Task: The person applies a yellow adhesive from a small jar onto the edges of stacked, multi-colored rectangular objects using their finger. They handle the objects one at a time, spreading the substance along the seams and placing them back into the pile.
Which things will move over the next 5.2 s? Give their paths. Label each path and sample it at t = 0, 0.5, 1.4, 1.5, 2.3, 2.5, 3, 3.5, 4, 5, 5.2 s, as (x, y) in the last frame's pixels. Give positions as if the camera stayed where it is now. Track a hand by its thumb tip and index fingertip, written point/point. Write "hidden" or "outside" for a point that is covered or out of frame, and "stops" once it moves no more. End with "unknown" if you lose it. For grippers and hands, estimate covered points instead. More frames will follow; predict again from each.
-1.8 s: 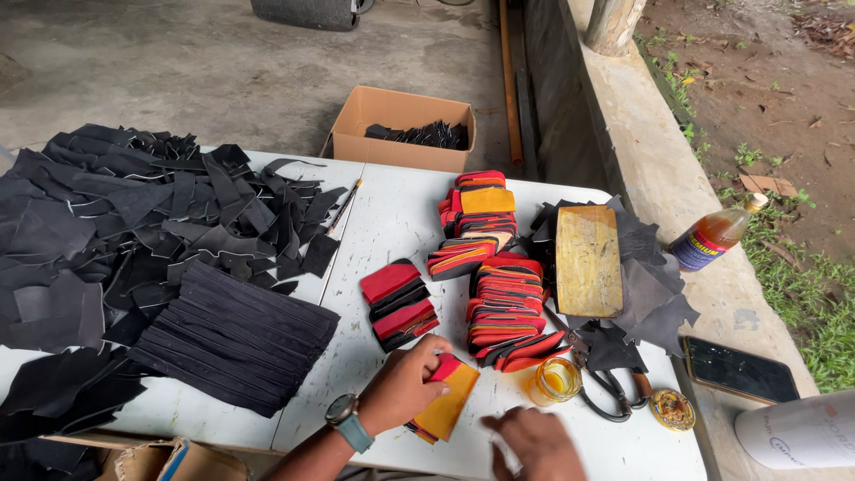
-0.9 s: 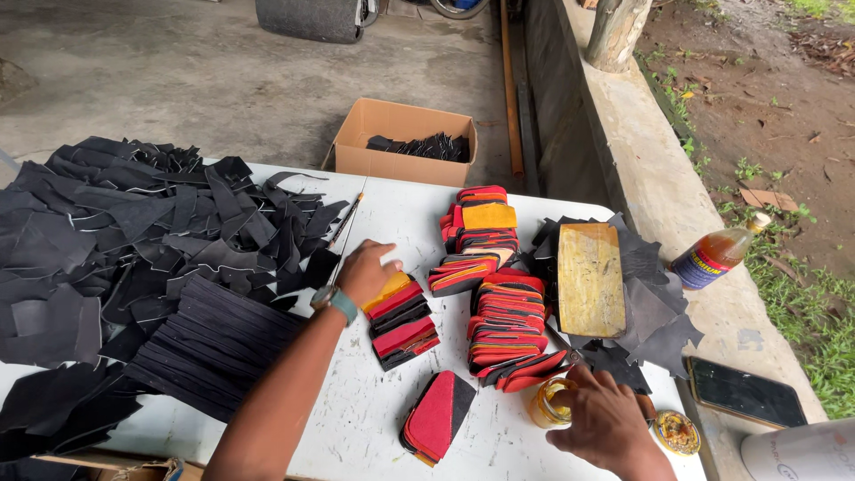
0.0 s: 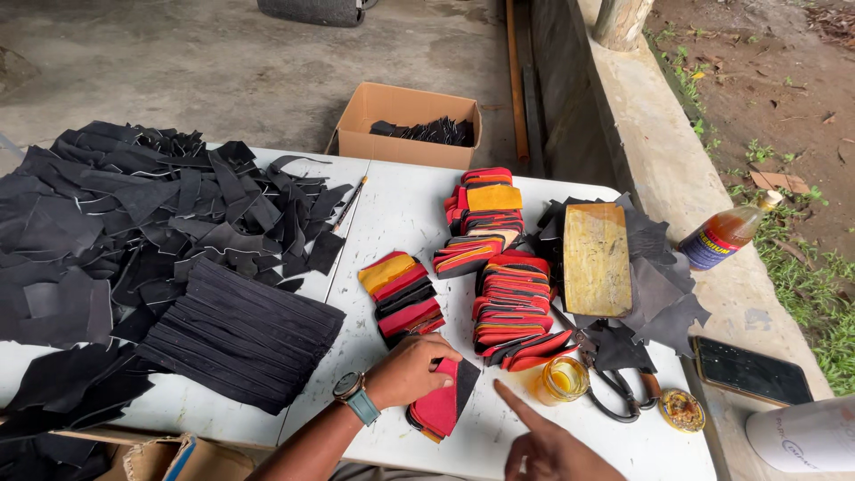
crimson and black diagonal leather piece: (446, 394) (445, 396) (444, 397) (443, 397) (445, 395) (444, 398) (446, 396) (445, 394) (446, 398) (380, 252) (386, 257)
left hand: (450, 383)/(457, 359) (447, 384)/(459, 359) (446, 381)/(456, 360) (446, 381)/(454, 362) (446, 395)/(454, 365) (445, 397)/(455, 367) (445, 397)/(456, 367) (446, 396)/(456, 367) (446, 397)/(456, 369) (386, 238)/(386, 233) (393, 235)/(386, 224)
right hand: (539, 473)/(505, 391) (504, 453)/(484, 374) (483, 464)/(462, 425) (515, 448)/(506, 426) (531, 469)/(499, 397) (506, 475)/(474, 401) (492, 477)/(454, 429) (505, 426)/(487, 368) (503, 444)/(472, 394) (563, 422)/(554, 374) (561, 424)/(550, 383)

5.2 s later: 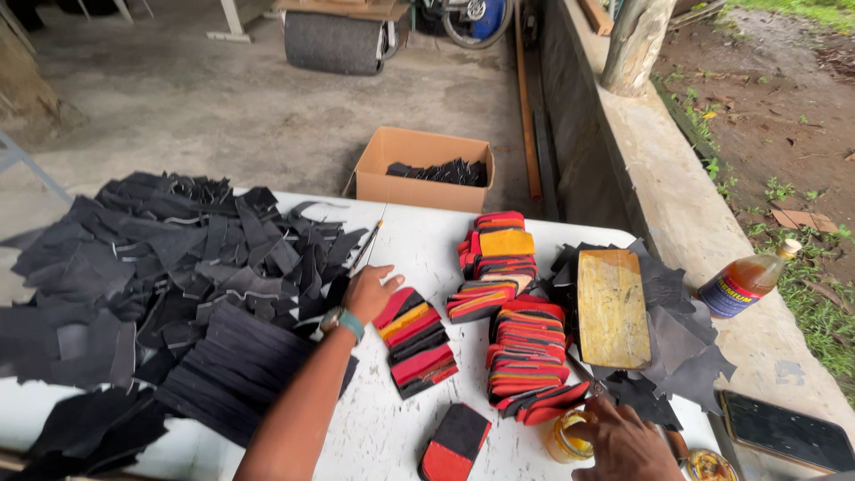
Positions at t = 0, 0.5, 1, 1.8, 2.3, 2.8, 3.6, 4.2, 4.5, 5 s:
left hand: (402, 283)/(395, 272) (465, 444)/(471, 409) (467, 428)/(468, 403) (459, 444)/(475, 421) (458, 443)/(474, 421) (458, 448)/(473, 417) stops
right hand: outside/(568, 434) (626, 477)/(597, 444) outside/(552, 439) outside/(493, 442) outside/(477, 468) outside/(484, 462) (591, 468)/(583, 433) outside/(502, 432) outside/(481, 456) outside/(475, 473)

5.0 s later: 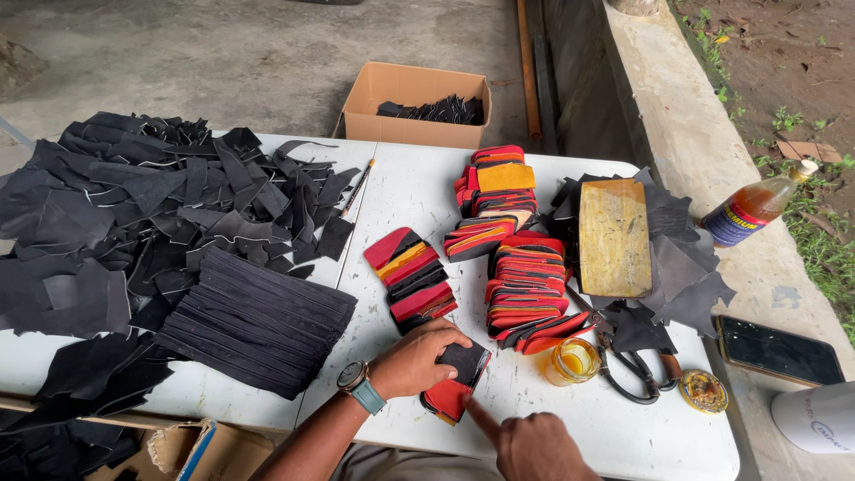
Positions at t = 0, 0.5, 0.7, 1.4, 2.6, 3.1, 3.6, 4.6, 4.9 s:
half black, half red leather piece: (456, 379) (453, 384) (400, 262) (388, 238) stops
left hand: (454, 375)/(467, 346) (444, 361)/(445, 344) (392, 253)/(392, 239) (432, 253)/(428, 246) (452, 368)/(463, 348) (454, 372)/(464, 351) (450, 375)/(458, 356) (449, 375)/(462, 350) (450, 375)/(463, 350)
right hand: (510, 447)/(472, 399) (499, 457)/(476, 423) (551, 423)/(540, 384) (571, 386)/(561, 349) (518, 433)/(491, 351) (518, 434)/(486, 363) (568, 411)/(566, 361) (544, 448)/(505, 362) (522, 453)/(483, 372)

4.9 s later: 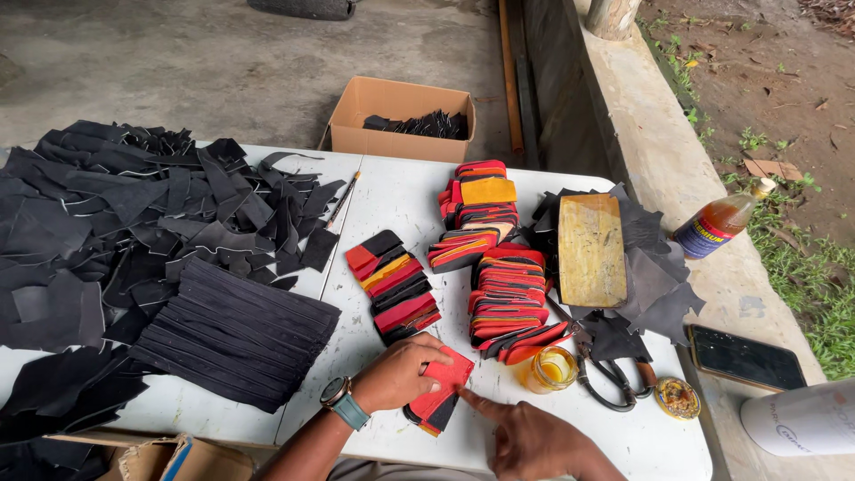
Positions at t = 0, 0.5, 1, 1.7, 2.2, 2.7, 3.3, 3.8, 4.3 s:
red leather piece with black corner: (440, 389) (438, 388) (438, 391) (437, 393) (438, 393) (438, 390) (383, 254) (372, 234) (367, 242)
left hand: (434, 388)/(447, 362) (433, 390)/(444, 364) (434, 390)/(447, 364) (433, 392)/(445, 366) (434, 393)/(447, 367) (435, 391)/(446, 366) (376, 249)/(380, 234) (373, 217)/(378, 210) (443, 392)/(447, 354)
right hand: (506, 465)/(467, 384) (494, 456)/(455, 406) (504, 411)/(477, 362) (566, 389)/(555, 371) (497, 453)/(473, 372) outside/(448, 420) (502, 450)/(476, 416) (557, 433)/(547, 384) (556, 420)/(538, 382)

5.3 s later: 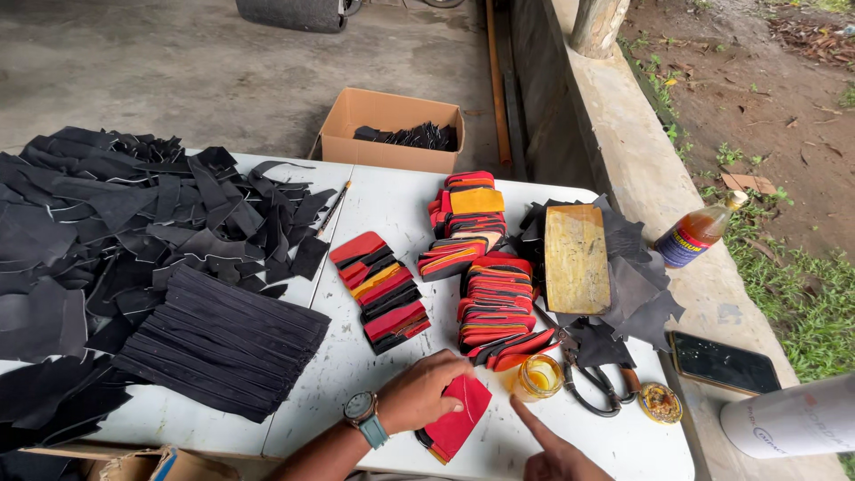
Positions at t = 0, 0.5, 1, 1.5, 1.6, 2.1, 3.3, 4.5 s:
left hand: (461, 409)/(470, 373) (461, 413)/(472, 387) (461, 415)/(473, 389) (460, 417)/(473, 389) (461, 418)/(473, 390) (461, 415)/(469, 379) (460, 413)/(473, 380) (420, 393)/(427, 369)

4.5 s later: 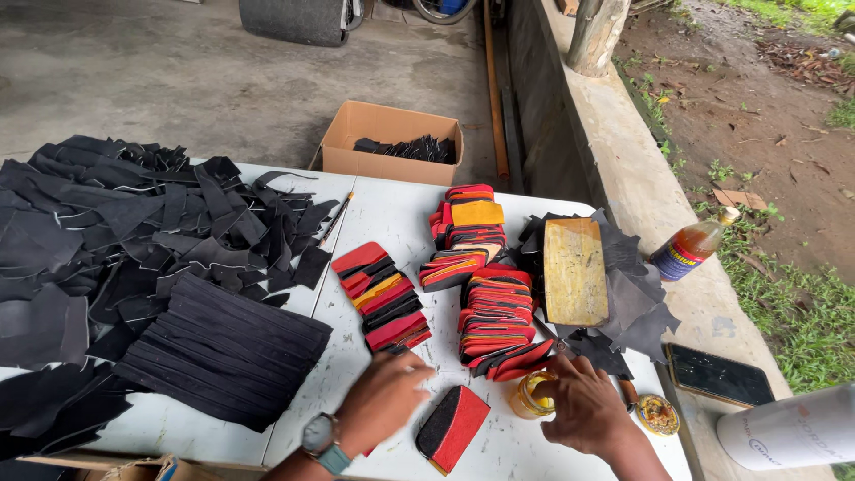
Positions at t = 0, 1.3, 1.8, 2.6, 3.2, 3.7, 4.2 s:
left hand: (423, 397)/(430, 374) (448, 421)/(463, 399) (452, 420)/(464, 398) (451, 417)/(465, 394) (450, 426)/(465, 399) (451, 422)/(466, 397) (452, 413)/(468, 379)
right hand: (547, 432)/(533, 397) outside/(489, 421) outside/(476, 426) (561, 420)/(551, 397) outside/(493, 412) outside/(459, 460) outside/(451, 472)

